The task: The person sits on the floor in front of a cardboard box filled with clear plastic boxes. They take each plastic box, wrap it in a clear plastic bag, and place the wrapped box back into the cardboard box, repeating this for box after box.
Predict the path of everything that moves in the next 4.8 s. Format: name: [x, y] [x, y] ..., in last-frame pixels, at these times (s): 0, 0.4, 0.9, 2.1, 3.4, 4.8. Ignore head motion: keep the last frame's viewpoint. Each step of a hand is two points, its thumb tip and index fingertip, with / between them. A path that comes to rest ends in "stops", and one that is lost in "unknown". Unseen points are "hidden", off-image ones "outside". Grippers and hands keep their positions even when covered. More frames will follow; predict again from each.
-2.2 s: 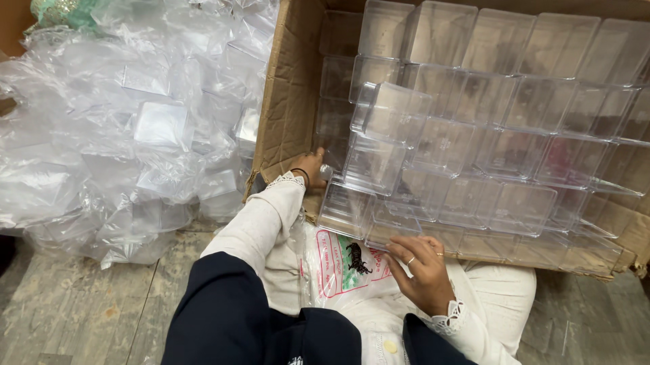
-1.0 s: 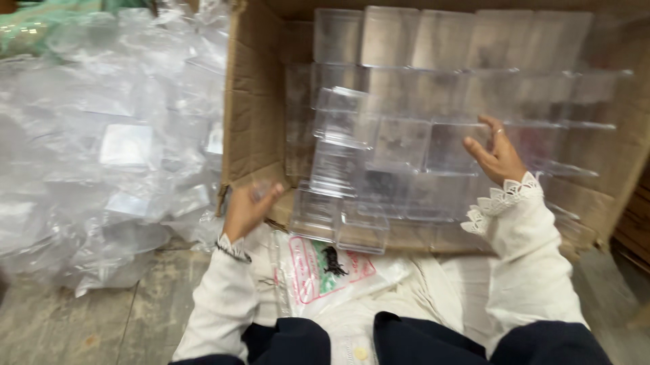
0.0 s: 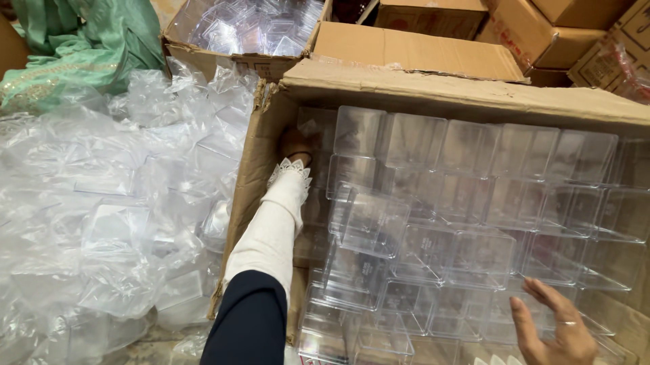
clear plastic box: [315, 130] [313, 127] [314, 135] [557, 335] hidden hidden
clear plastic box: [313, 173] [313, 173] [313, 173] [313, 173] [299, 187] [556, 314]
left hand: [328, 132]/[303, 133] [329, 132]/[297, 128] [310, 115]/[295, 114] [305, 336]/[301, 293] [303, 199]/[264, 184] [191, 276]/[186, 265]
right hand: [512, 298]/[534, 283] [494, 293]/[510, 276] [473, 289]/[484, 274] [517, 322]/[542, 294] [495, 296]/[517, 278] [575, 314]/[579, 300]

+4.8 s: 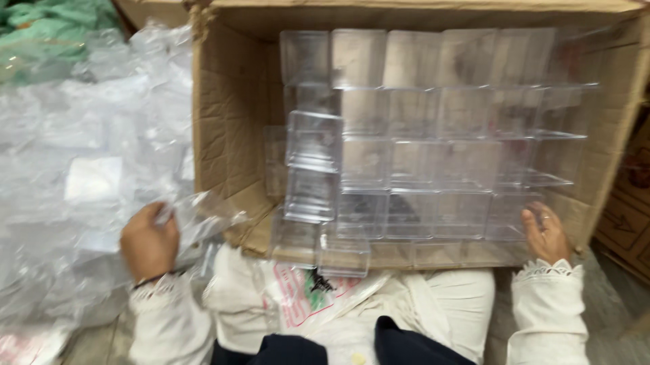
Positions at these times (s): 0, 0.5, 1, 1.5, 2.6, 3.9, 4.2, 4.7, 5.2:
clear plastic box: [276, 147] [281, 147] [282, 147] [252, 168] [567, 163] [527, 169] stops
clear plastic box: [276, 180] [276, 180] [276, 180] hidden hidden [253, 178] [227, 261] [369, 207] [366, 227]
clear plastic bag: [203, 218] hidden hidden hidden hidden hidden [193, 279] [279, 261] [334, 279]
left hand: [173, 212]/[167, 203] [293, 146]/[272, 138] [288, 141]/[265, 134] [260, 174]/[222, 160] [281, 233]/[257, 215] [265, 192]/[237, 168] [222, 301]/[193, 263] [287, 255]/[295, 251] [319, 255]/[337, 241]
right hand: [529, 213]/[536, 203] [529, 214]/[563, 205] [494, 194]/[513, 186] [442, 207]/[455, 193] [595, 175]/[608, 161] [462, 205]/[476, 197] [343, 290]/[354, 245] [376, 204]/[398, 175] [337, 273]/[337, 259]

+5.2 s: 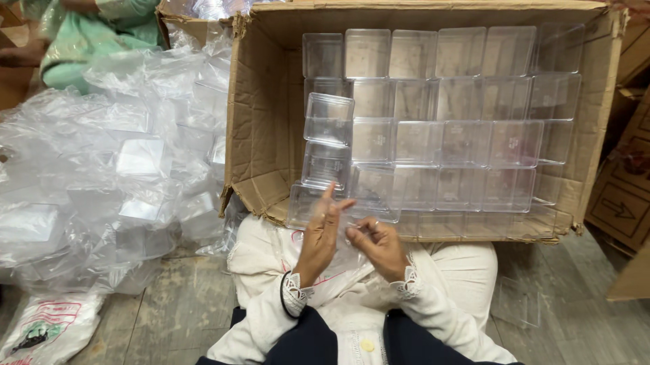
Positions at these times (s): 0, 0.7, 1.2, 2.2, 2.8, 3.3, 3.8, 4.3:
clear plastic box: hidden hidden hidden [375, 199] [257, 297] [301, 286] [123, 145] hidden
clear plastic bag: [345, 238] [356, 221] [363, 250] [348, 188] [260, 289] [296, 274] [122, 140] hidden
left hand: [333, 209]/[349, 203] [357, 220]/[351, 210] [353, 238]/[359, 241] [349, 189]/[346, 168] [245, 267]/[247, 262] [279, 309]/[284, 244] [151, 149]/[107, 136] [113, 212]/[69, 237]
right hand: [348, 237]/[348, 227] [386, 211]/[384, 210] [395, 233]/[390, 239] [406, 181]/[401, 184] [292, 250]/[299, 266] [267, 198]/[266, 217] [307, 226]/[310, 216] [214, 234]/[224, 242]

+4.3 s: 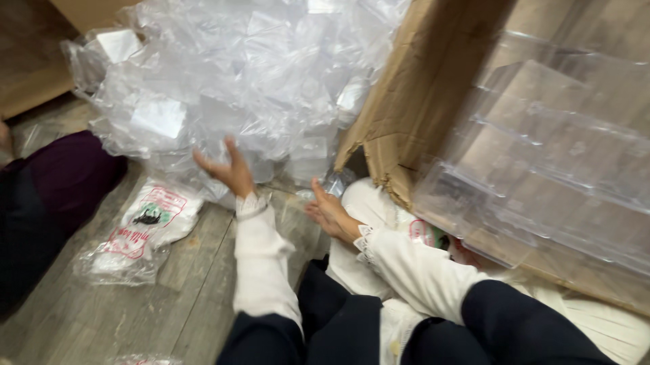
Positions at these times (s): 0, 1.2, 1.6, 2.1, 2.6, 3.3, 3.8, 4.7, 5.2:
pile of bagged plastic boxes: [239, 81] [240, 86] [239, 69] [242, 60] [237, 63] [231, 59] [238, 59] [337, 154] [337, 154]
printed pack of milk bags: [429, 238] [429, 238] [429, 238] [429, 238] [429, 238] [429, 238] [429, 238] [382, 251] [363, 255]
left hand: [232, 131]/[190, 142] [236, 168]/[198, 171] [258, 149]/[210, 152] [271, 110]/[237, 114] [265, 123]/[236, 136] [293, 60]/[301, 78] [304, 29]/[299, 19] [349, 238]/[343, 217] [312, 258]/[314, 244]
right hand: [313, 182]/[315, 189] [315, 149]/[342, 149] [294, 126]/[339, 136] [302, 89]/[334, 101] [297, 94]/[316, 98] [425, 268]/[414, 253] [424, 284]/[415, 270] [462, 303]/[463, 293] [443, 272]/[455, 260]

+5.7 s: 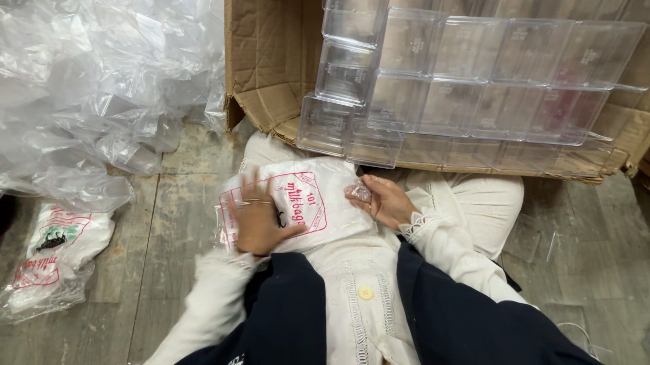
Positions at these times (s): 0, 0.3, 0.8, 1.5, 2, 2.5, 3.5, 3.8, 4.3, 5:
printed pack of milk bags: [289, 208] [289, 209] [287, 207] [290, 207] [288, 207] [270, 202] stops
bunch of clear plastic bags: hidden hidden [347, 191] [349, 189] [454, 172] [423, 170] [369, 180] [354, 176] [372, 152] [355, 159]
left hand: [301, 230]/[262, 178] [325, 233]/[289, 180] [329, 228]/[293, 176] [337, 225]/[299, 169] [337, 219]/[310, 180] [371, 147]/[393, 141] [364, 135]/[369, 152] [329, 131]/[351, 138] [375, 144]/[373, 120] [366, 146]/[363, 123]
right hand: [365, 183]/[359, 185] [348, 194]/[352, 185] [343, 194]/[346, 186] [380, 182]/[369, 186] [514, 155]/[496, 156] [504, 189]/[477, 192] [379, 138]/[377, 152] [339, 139]/[348, 153] [417, 102]/[412, 130] [401, 135]/[397, 131]

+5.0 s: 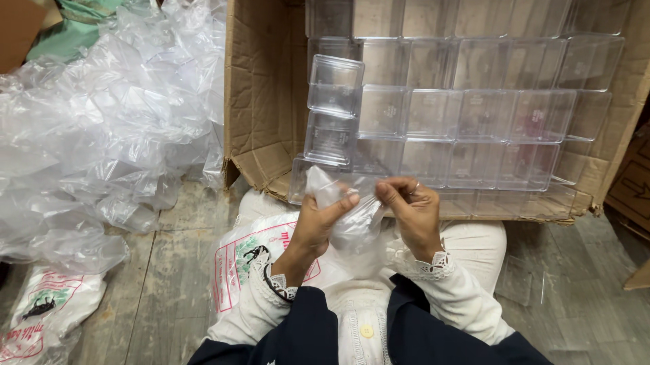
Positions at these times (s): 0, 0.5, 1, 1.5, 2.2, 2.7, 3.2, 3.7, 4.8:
bunch of clear plastic bags: [343, 213] [343, 218] [339, 219] [303, 260] [250, 137] [228, 282] [237, 303] hidden [310, 212]
clear plastic box: hidden hidden hidden [366, 193] [305, 137] [271, 267] [301, 280] [136, 53] hidden
clear plastic bag: hidden hidden [352, 223] [343, 254] [299, 163] [266, 268] [298, 263] [136, 48] hidden
left hand: [353, 201]/[349, 179] [351, 191]/[350, 205] [342, 201]/[345, 195] [283, 247]/[293, 247] [275, 124]/[281, 117] [245, 249]/[255, 243] [272, 271]/[280, 253] [164, 75]/[130, 71] [310, 200]/[304, 199]
right hand: [384, 189]/[380, 185] [382, 190]/[378, 196] [373, 197]/[369, 200] [388, 200]/[382, 207] [348, 117]/[346, 133] [293, 215]/[291, 219] [278, 173]/[276, 197] [321, 216]/[324, 206] [337, 187]/[334, 190]

